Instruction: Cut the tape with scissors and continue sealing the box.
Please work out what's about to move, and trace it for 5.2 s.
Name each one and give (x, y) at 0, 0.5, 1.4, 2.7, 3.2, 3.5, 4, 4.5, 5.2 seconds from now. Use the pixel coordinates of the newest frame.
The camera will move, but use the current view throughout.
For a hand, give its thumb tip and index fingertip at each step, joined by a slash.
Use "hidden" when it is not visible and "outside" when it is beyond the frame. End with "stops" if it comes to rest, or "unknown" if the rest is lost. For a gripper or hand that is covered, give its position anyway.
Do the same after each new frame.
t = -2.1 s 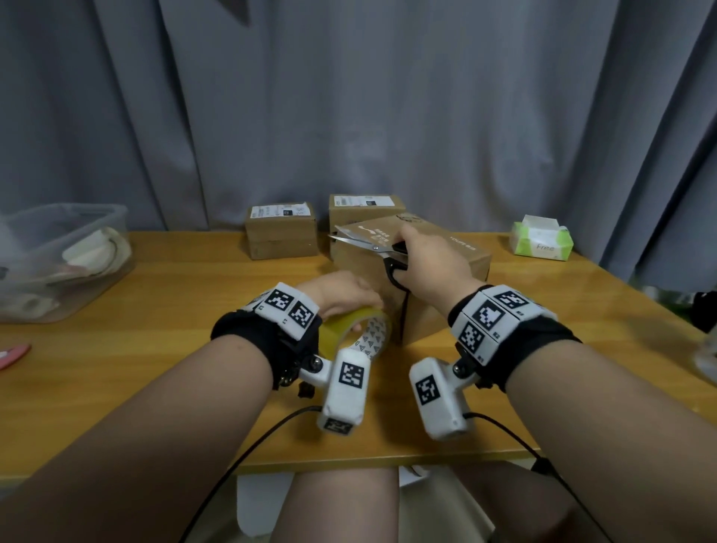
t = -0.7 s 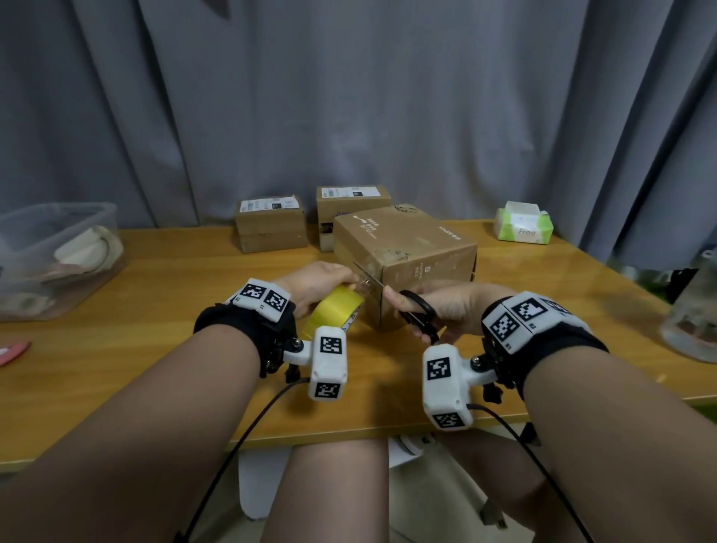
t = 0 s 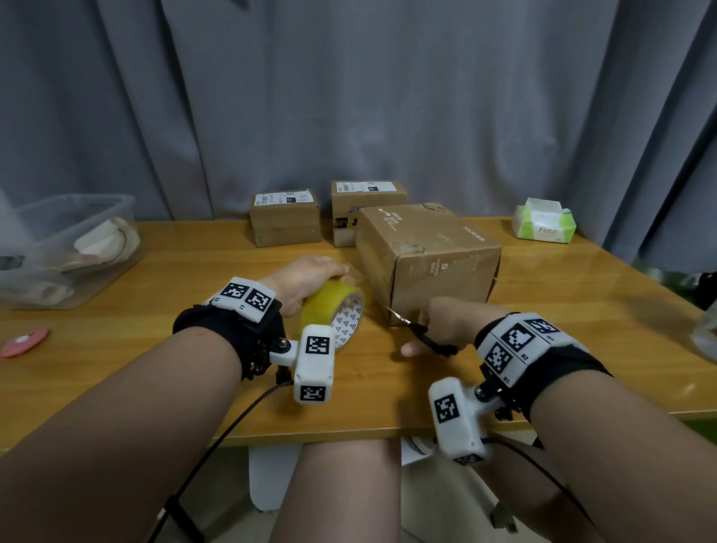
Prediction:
yellow tape roll: (333, 313) (321, 310) (319, 308) (368, 242) (356, 255) (357, 258) (359, 263) (362, 273) (364, 261)
black-handled scissors: (414, 328) (393, 331) stops
left hand: (348, 268)/(354, 279) (334, 256)/(335, 270) (329, 251)/(329, 265) (365, 193)/(366, 224) (377, 209)/(372, 212) (377, 215)/(383, 219) (381, 218)/(390, 220) (378, 225)/(397, 222) (395, 257)/(377, 228)
right hand: (395, 352)/(424, 342) (397, 280)/(401, 289) (408, 227)/(397, 229) (388, 203)/(396, 212) (412, 206)/(423, 216) (411, 210)/(421, 222) (410, 212)/(421, 224) (410, 218)/(426, 189) (399, 218)/(397, 213)

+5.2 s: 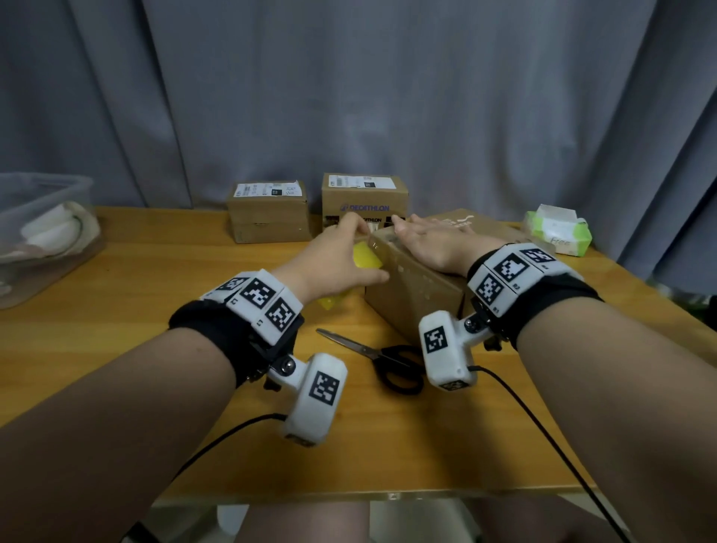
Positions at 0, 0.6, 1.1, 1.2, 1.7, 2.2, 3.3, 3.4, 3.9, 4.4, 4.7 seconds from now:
large cardboard box: (439, 274) (439, 272) (448, 269) (453, 270) (454, 272) (454, 272) (460, 275) (460, 275) (441, 270) (451, 268) (449, 270)
yellow tape roll: (352, 272) (336, 291) (345, 294) (342, 293) (319, 305) (328, 307) (333, 304) (335, 305) (336, 318) (342, 312) (343, 310)
black-handled scissors: (380, 358) (380, 358) (380, 358) (380, 358) (380, 358) (380, 358) (397, 345) (416, 320) (386, 209) (367, 233) (383, 206)
left hand: (389, 270)/(369, 233) (356, 268)/(372, 244) (365, 272)/(376, 248) (364, 273)/(369, 247) (351, 282)/(354, 264) (357, 282)/(358, 262) (367, 276)/(362, 265) (370, 275)/(366, 264) (372, 288)/(367, 280) (361, 264)/(357, 279) (362, 264)/(357, 282)
right hand: (396, 223)/(395, 215) (399, 215)/(407, 220) (373, 230)/(397, 230) (377, 233)/(401, 247) (375, 239)/(394, 248) (379, 246)/(400, 228) (423, 340)/(428, 327) (448, 314)/(451, 300) (390, 221)/(415, 218) (382, 253)/(403, 226) (385, 230)/(410, 218)

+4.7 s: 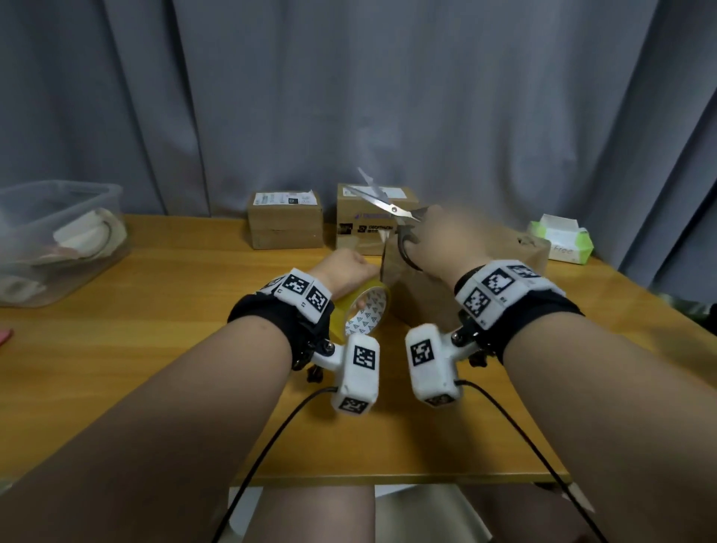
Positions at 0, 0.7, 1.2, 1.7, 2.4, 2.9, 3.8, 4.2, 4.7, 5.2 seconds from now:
yellow tape roll: (360, 311) (389, 324) (378, 325) (359, 338) (330, 339) (328, 338) (330, 330) (326, 298) (325, 297) (324, 310)
black-handled scissors: (399, 214) (472, 311) (451, 312) (434, 327) (409, 341) (402, 353) stops
left hand: (378, 268)/(373, 284) (389, 284)/(383, 291) (389, 287)/(376, 290) (367, 290)/(354, 295) (343, 281)/(343, 288) (344, 281)/(343, 288) (351, 257)/(353, 262) (347, 265)/(342, 258) (347, 258)/(344, 246) (343, 237)/(339, 246)
right hand: (400, 236)/(423, 225) (456, 338)/(507, 357) (424, 322)/(470, 338) (414, 345)/(463, 349) (417, 331)/(434, 334) (400, 249)/(406, 235) (341, 271)/(345, 262) (354, 245)/(357, 253) (361, 227)/(361, 229) (358, 238)/(353, 225)

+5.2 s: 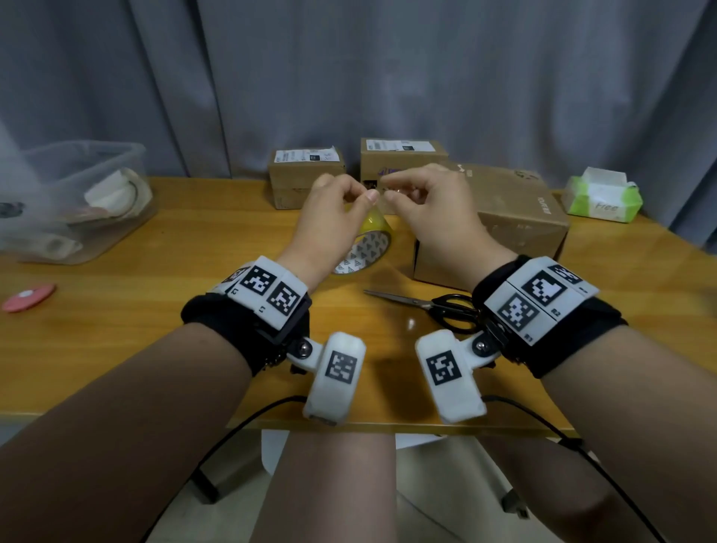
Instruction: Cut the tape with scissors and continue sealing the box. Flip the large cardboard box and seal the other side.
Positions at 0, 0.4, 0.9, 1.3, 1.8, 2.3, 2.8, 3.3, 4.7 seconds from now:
large cardboard box: (493, 224) (493, 224) (491, 222) (419, 223) (420, 234) (398, 231) (412, 229) (391, 239) (413, 240)
yellow tape roll: (361, 244) (348, 225) (255, 249) (255, 251) (255, 251) (255, 251) (255, 251) (255, 251) (268, 264)
black-handled scissors: (431, 306) (431, 306) (431, 306) (431, 306) (431, 306) (431, 306) (484, 289) (552, 305) hidden
Decathlon cardboard box: (403, 165) (403, 165) (403, 165) (388, 152) (380, 154) (367, 149) (364, 154) stops
small cardboard box with white label: (305, 176) (305, 176) (305, 176) (305, 176) (291, 168) (284, 167) (280, 157) stops
left hand: (371, 187)/(367, 197) (370, 199)/(355, 195) (319, 246)/(310, 229) (338, 223)/(317, 186) (403, 218)/(417, 202) (373, 231)/(370, 199) (400, 233)/(397, 211) (436, 251)/(421, 210) (315, 193)/(320, 205)
right hand: (387, 187)/(382, 174) (379, 200)/(389, 207) (416, 209)/(453, 184) (477, 222)/(448, 192) (454, 188)/(461, 209) (431, 243)/(423, 196) (483, 292)/(495, 296) (441, 201)/(427, 189) (385, 235)/(377, 208)

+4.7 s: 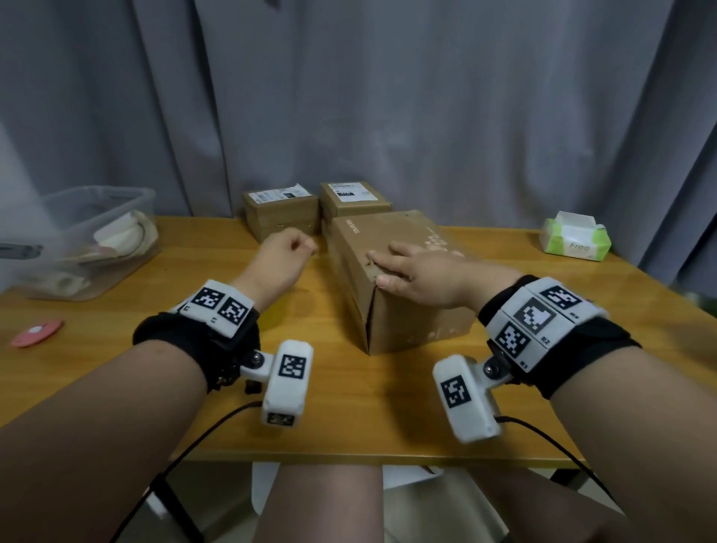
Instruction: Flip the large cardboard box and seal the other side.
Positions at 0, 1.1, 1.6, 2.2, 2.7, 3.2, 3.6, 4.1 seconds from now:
yellow tape roll: (269, 305) (309, 224) (272, 256) (299, 268) (316, 272) (316, 269) (315, 276) (308, 267)
left hand: (312, 238)/(316, 248) (329, 217)/(329, 228) (324, 223)/(285, 247) (350, 237)/(308, 252) (369, 245)/(323, 254) (366, 239)/(319, 247) (362, 241)/(314, 247) (359, 237)/(311, 243)
right hand: (374, 277)/(368, 252) (347, 216)/(356, 223) (380, 216)/(389, 229) (407, 234)/(416, 251) (423, 243)/(430, 253) (424, 236)/(422, 250) (417, 231)/(438, 242) (417, 227)/(441, 241)

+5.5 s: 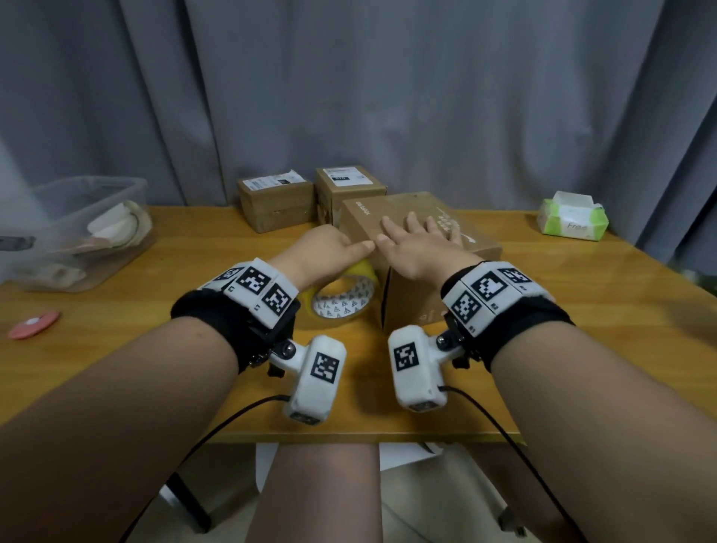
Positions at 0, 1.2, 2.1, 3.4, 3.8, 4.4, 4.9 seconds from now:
large cardboard box: (421, 255) (428, 254) (431, 246) (418, 239) (420, 242) (423, 240) (429, 241)
yellow tape roll: (342, 292) (349, 308) (375, 296) (379, 301) (360, 300) (363, 299) (367, 298)
black-handled scissors: hidden hidden hidden (410, 207) (412, 220) (404, 225) (450, 234)
left hand: (373, 243)/(347, 268) (377, 286)/(370, 272) (399, 269)/(393, 258) (397, 262)/(394, 263) (390, 271)/(383, 268) (385, 261)/(381, 263) (394, 261)/(387, 267)
right hand: (380, 233)/(386, 217) (374, 266)/(392, 217) (415, 216)/(411, 208) (406, 233)/(426, 208) (416, 244)/(424, 219) (404, 251)/(421, 220) (423, 231)/(437, 249)

